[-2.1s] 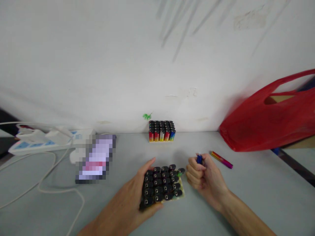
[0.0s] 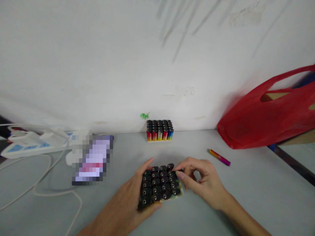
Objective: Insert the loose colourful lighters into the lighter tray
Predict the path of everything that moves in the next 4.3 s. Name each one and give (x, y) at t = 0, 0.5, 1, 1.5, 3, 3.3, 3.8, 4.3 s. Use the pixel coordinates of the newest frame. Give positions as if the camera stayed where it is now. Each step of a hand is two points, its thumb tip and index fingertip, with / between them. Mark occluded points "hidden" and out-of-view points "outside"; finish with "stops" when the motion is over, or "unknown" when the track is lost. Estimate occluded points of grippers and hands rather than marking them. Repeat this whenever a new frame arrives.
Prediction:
blue-green lighter: (182, 172) (179, 176) (181, 178) (181, 178) (185, 192) (184, 189) (182, 180) (181, 180)
magenta-yellow lighter: (219, 157) (219, 157) (219, 157) (219, 157) (188, 153) (197, 154) (194, 149) (200, 159)
tray of black-topped lighters: (160, 186) (160, 186) (160, 186) (160, 185) (162, 193) (161, 191) (160, 187) (161, 186)
right hand: (176, 173)/(173, 173) (180, 176)/(178, 176) (178, 185)/(177, 179) (177, 184)/(176, 177) (185, 154)/(183, 153) (191, 148)/(190, 158) (190, 147)/(193, 160) (195, 148)/(204, 168)

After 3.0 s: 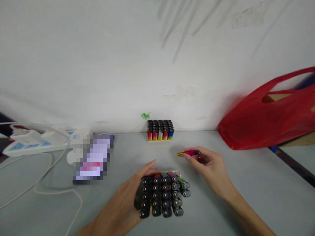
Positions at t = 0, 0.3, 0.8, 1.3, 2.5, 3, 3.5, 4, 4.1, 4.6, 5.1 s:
blue-green lighter: (186, 193) (185, 189) (182, 181) stops
magenta-yellow lighter: (188, 153) (197, 155) (195, 150) (200, 159) (192, 160) (197, 162) (197, 161) (189, 162) (184, 162) (179, 165) (181, 163)
tray of black-topped lighters: (162, 193) (161, 192) (160, 187) stops
left hand: (153, 196)/(155, 163) (151, 201)/(154, 162) (154, 202)/(151, 158) (155, 204)/(152, 159) (152, 200)/(162, 170) (151, 200)/(160, 167) (155, 199)/(154, 162) stops
right hand: (185, 155)/(183, 154) (192, 149)/(191, 159) (191, 148)/(193, 161) (196, 149)/(204, 169) (189, 149)/(190, 168) (192, 153)/(199, 171) (192, 152)/(198, 171) (188, 150)/(183, 155) (184, 153)/(178, 155) (180, 158)/(173, 158) (185, 156)/(177, 154)

